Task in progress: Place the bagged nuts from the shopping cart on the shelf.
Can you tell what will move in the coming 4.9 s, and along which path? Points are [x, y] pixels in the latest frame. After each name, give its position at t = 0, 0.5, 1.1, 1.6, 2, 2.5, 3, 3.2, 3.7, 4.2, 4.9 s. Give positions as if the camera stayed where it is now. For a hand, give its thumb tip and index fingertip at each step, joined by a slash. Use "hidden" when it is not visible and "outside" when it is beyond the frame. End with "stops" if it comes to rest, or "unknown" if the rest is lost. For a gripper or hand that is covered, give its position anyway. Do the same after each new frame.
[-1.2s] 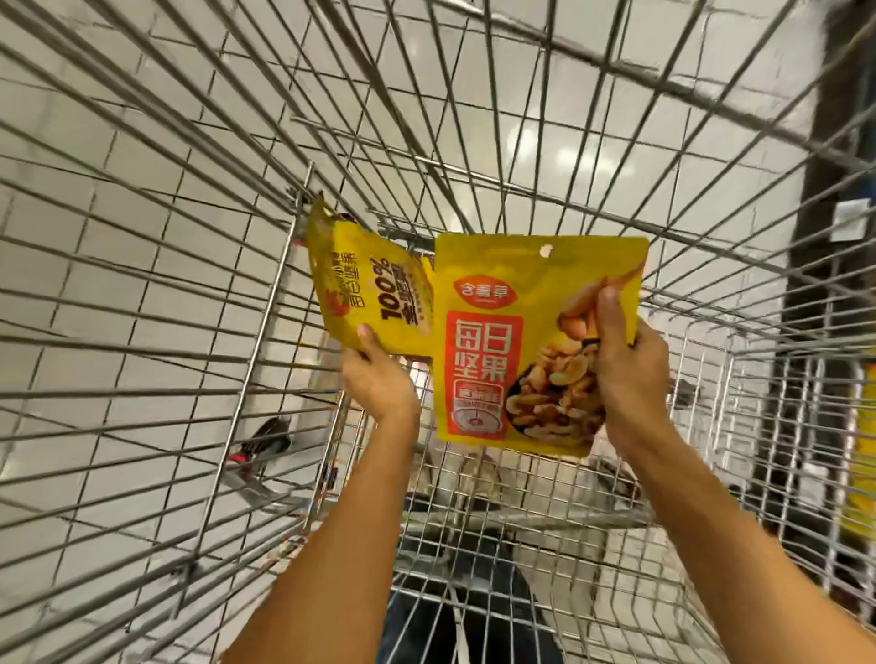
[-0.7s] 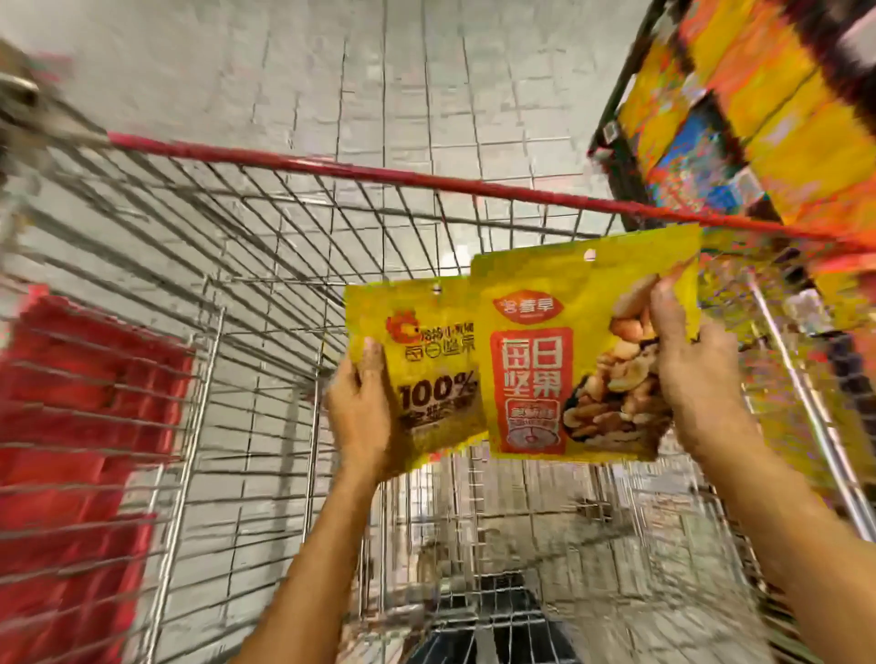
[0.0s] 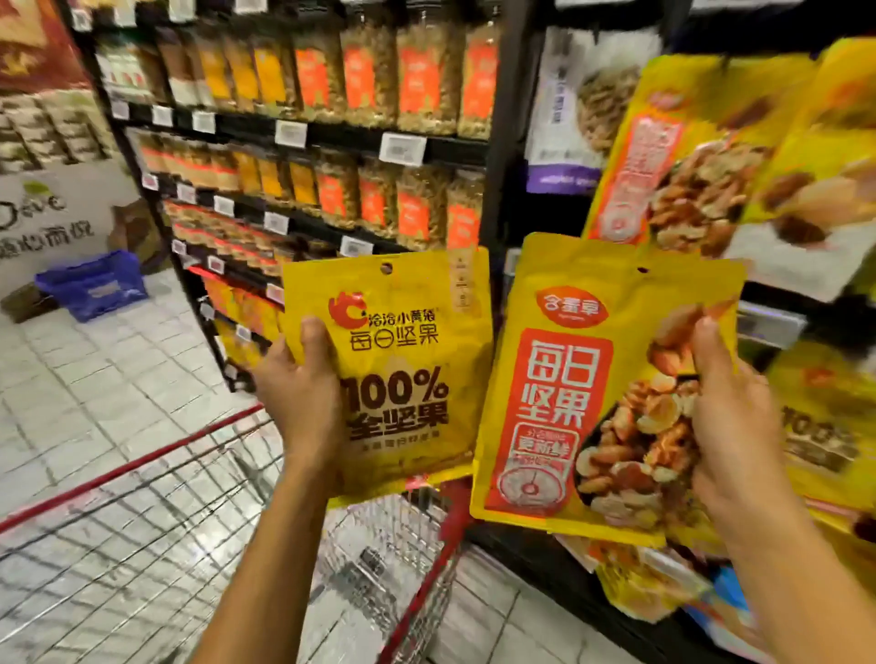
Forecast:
yellow 100% whole nuts bag: [390, 372] [602, 285] [779, 257] outside outside outside outside stops
yellow mixed nuts bag with red label: [602, 390] [863, 324] outside outside outside outside [807, 177] [710, 170] [686, 176] [688, 179] [692, 165]
left hand: [305, 313]/[330, 342] [557, 201]/[572, 234] [781, 139]/[788, 172] outside outside outside [736, 92]/[761, 130] [659, 84]/[669, 125] [654, 91]/[655, 129] [649, 100]/[646, 137] [647, 223]/[661, 191]
right hand: [708, 314]/[660, 327] outside outside outside outside outside outside/[861, 161] [822, 83]/[810, 139] [787, 92]/[770, 139] [791, 99]/[766, 139] [679, 235]/[694, 200]

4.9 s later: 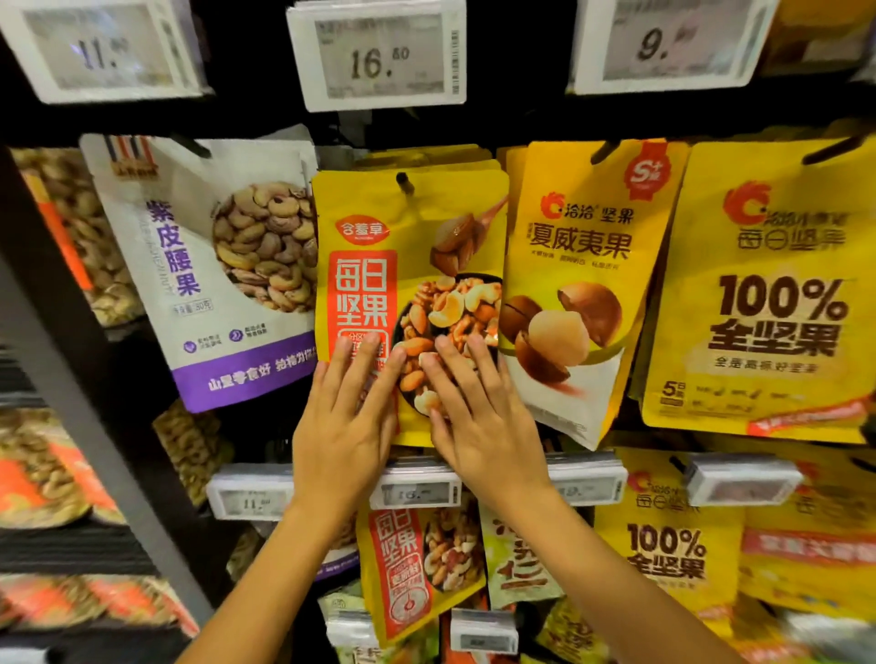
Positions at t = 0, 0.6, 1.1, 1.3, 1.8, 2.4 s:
yellow and white macadamia bag: [578, 290] [578, 290] [576, 290] [613, 295] [596, 296] [583, 293]
left hand: [387, 391]/[388, 343] [536, 396]/[521, 351] [537, 321]/[506, 273] [575, 344]/[564, 299] [557, 368]/[548, 308] [762, 328]/[753, 266]
right hand: [434, 398]/[432, 346] [667, 396]/[667, 354] [618, 352]/[628, 313] [679, 343]/[656, 317] [658, 373]/[645, 342] [849, 280]/[852, 234]

